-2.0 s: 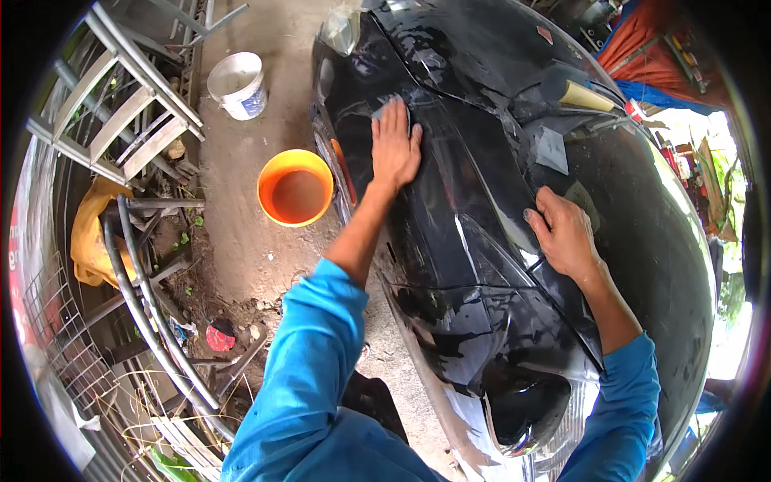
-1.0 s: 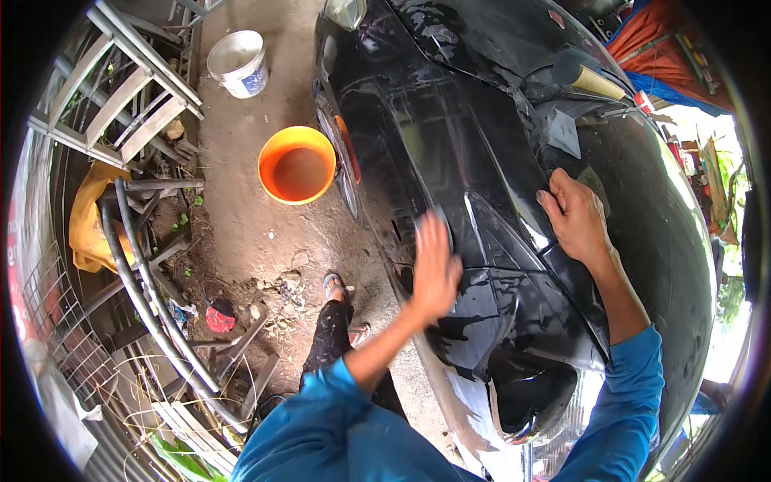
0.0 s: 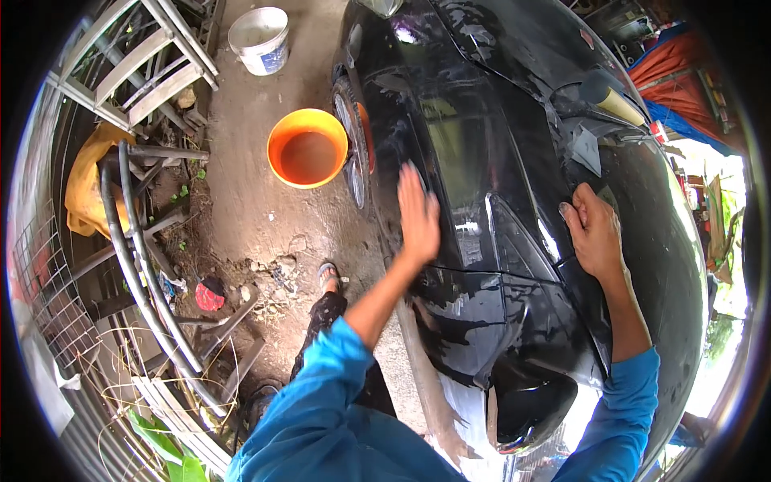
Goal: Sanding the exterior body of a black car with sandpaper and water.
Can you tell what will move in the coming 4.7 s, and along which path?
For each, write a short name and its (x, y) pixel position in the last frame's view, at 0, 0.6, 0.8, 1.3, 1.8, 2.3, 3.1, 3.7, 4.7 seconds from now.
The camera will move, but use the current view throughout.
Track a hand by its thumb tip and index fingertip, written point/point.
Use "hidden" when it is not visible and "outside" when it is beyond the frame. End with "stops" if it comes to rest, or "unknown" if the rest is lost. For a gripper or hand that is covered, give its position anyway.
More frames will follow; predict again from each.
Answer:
small gray sandpaper sheet: (412, 180) (428, 217) (417, 220) (428, 267) (395, 241) (384, 218) (421, 191) (382, 104) (441, 194)
left hand: (440, 208)/(418, 177) (441, 234)/(421, 204) (440, 251)/(419, 220) (439, 276)/(420, 253) (408, 246)/(394, 233) (400, 219)/(388, 209) (423, 196)/(403, 176) (412, 127)/(394, 104) (456, 216)/(440, 179)
right hand: (569, 206)/(586, 212) (568, 203)/(584, 211) (569, 204)/(585, 212) (574, 203)/(590, 213) (576, 201)/(591, 211) (574, 200)/(590, 211) (579, 208)/(594, 217) (558, 215)/(574, 218) (555, 209)/(567, 206)

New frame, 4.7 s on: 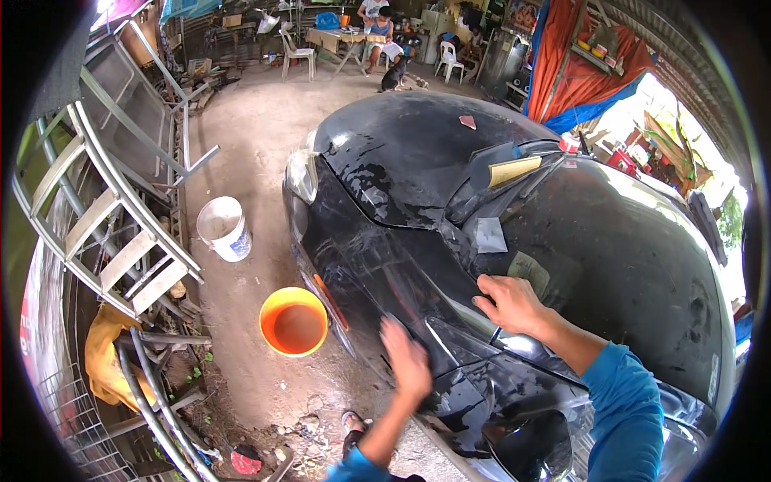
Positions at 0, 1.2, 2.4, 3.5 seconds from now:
small gray sandpaper sheet: (395, 330) (390, 280) (413, 266) (411, 257)
left hand: (414, 341)/(389, 319) (411, 296)/(387, 273) (421, 274)/(400, 246) (422, 282)/(426, 253)

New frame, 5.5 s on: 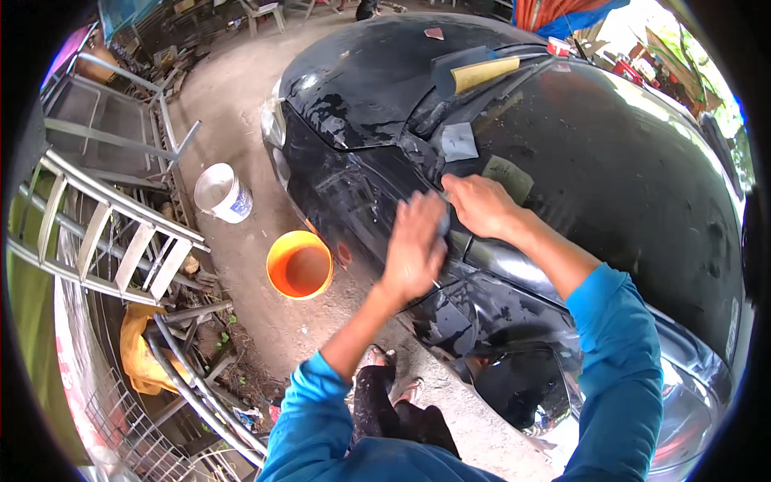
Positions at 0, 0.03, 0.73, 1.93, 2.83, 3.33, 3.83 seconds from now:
small gray sandpaper sheet: (434, 217) (435, 227) (424, 231) (462, 232) (342, 173) (350, 188) (297, 176)
left hand: (439, 240)/(440, 202) (431, 241)/(435, 203) (427, 262)/(430, 217) (462, 260)/(468, 214) (365, 185)/(339, 167) (368, 199)/(342, 179) (326, 179)/(302, 172)
right hand: (452, 194)/(455, 193) (450, 190)/(454, 190) (448, 175)/(455, 177) (451, 153)/(457, 158) (438, 230)/(419, 190) (442, 233)/(424, 191) (444, 233)/(427, 192)

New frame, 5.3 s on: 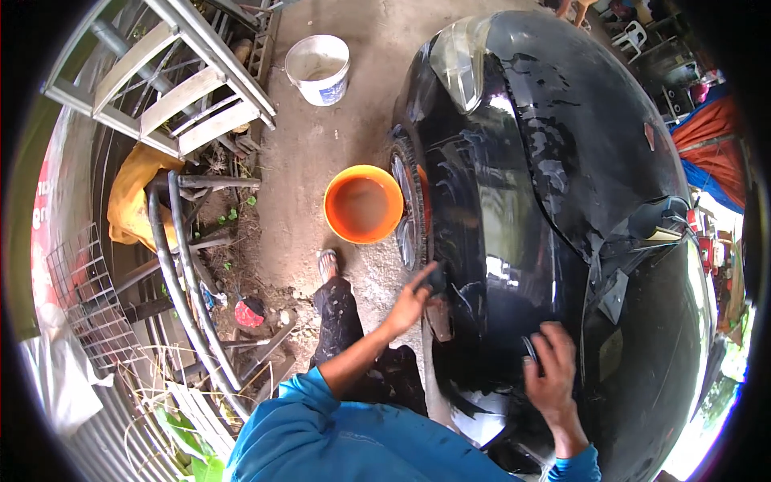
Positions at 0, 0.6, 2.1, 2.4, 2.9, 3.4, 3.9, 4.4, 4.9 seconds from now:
small gray sandpaper sheet: (434, 281) (346, 223) (506, 140) (493, 90) (495, 132) (487, 108) (473, 65) (486, 95) (487, 124)
left hand: (428, 290)/(434, 266) (350, 224)/(346, 220) (515, 151)/(508, 118) (506, 114)/(498, 89) (504, 145)/(501, 115) (495, 117)/(488, 94) (485, 87)/(484, 66) (494, 103)/(494, 81) (496, 165)/(503, 134)
right hand: (528, 358)/(533, 334) (372, 229)/(363, 231) (542, 126)/(544, 113) (538, 118)/(540, 111) (538, 118)/(538, 116) (539, 116)/(540, 113) (534, 113)/(534, 110) stops

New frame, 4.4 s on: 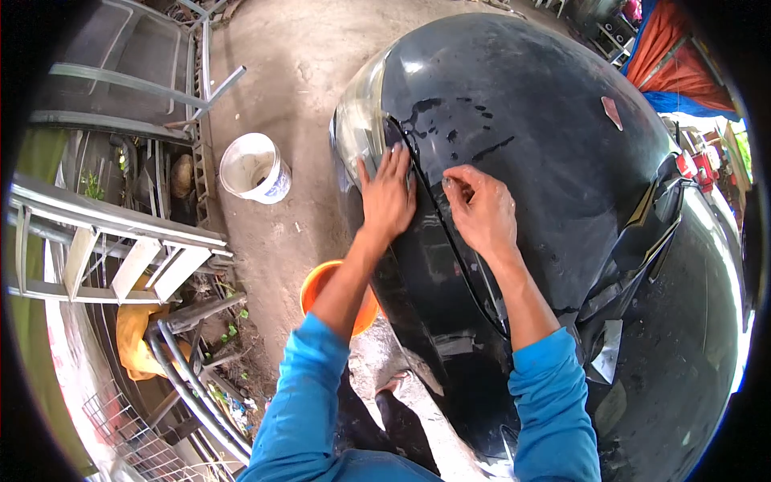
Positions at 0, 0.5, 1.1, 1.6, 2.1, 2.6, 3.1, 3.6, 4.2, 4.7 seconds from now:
small gray sandpaper sheet: (394, 163) (399, 209) (449, 284) (443, 268) (473, 324) (433, 316) (358, 233) (358, 221) (395, 322) (376, 286)
left hand: (407, 168)/(398, 140) (425, 252)/(421, 214) (460, 306)/(462, 268) (454, 310)/(459, 273) (486, 352)/(486, 316) (450, 337)/(438, 303) (396, 262)/(372, 237) (395, 254)/(371, 226) (415, 319)/(389, 296) (383, 283)/(370, 277)
right hand: (448, 182)/(449, 175) (443, 180)/(445, 171) (447, 175)/(449, 170) (440, 171)/(441, 165) (443, 173)/(444, 168) (449, 169)/(450, 161) (448, 169)/(449, 163) (451, 167)/(451, 164) (458, 171)/(458, 166) (461, 163)/(462, 159)

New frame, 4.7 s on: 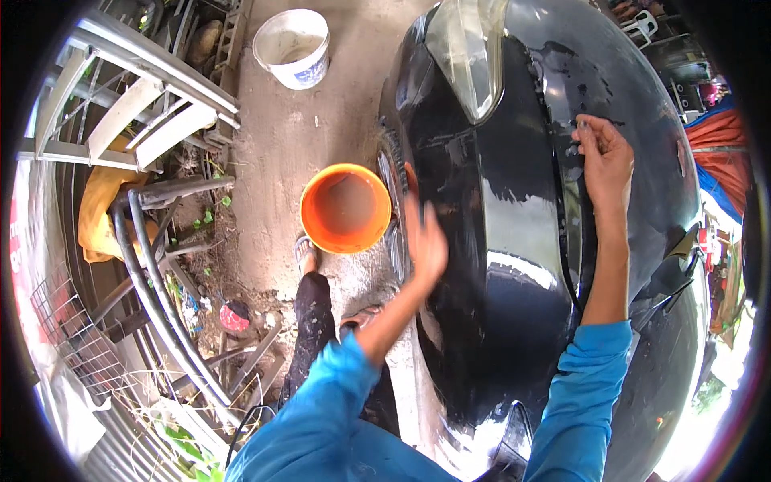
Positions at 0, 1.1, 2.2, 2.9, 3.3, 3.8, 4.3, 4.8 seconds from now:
small gray sandpaper sheet: (416, 208) (415, 142) (416, 125) (347, 249) (351, 292) (427, 327) (427, 309) (424, 330)
left hand: (428, 207)/(409, 196) (437, 158)/(424, 122) (420, 140)/(436, 105) (361, 239)/(359, 244) (366, 199)/(367, 200) (456, 279)/(459, 283) (481, 241)/(517, 255) (488, 230)/(514, 255)
right hand: (578, 121)/(576, 118) (594, 169)/(593, 160) (440, 313)/(459, 339) (354, 257)/(363, 248) (351, 306)/(363, 306) (417, 291)/(426, 323) (410, 286)/(424, 288) (412, 318)/(422, 312)

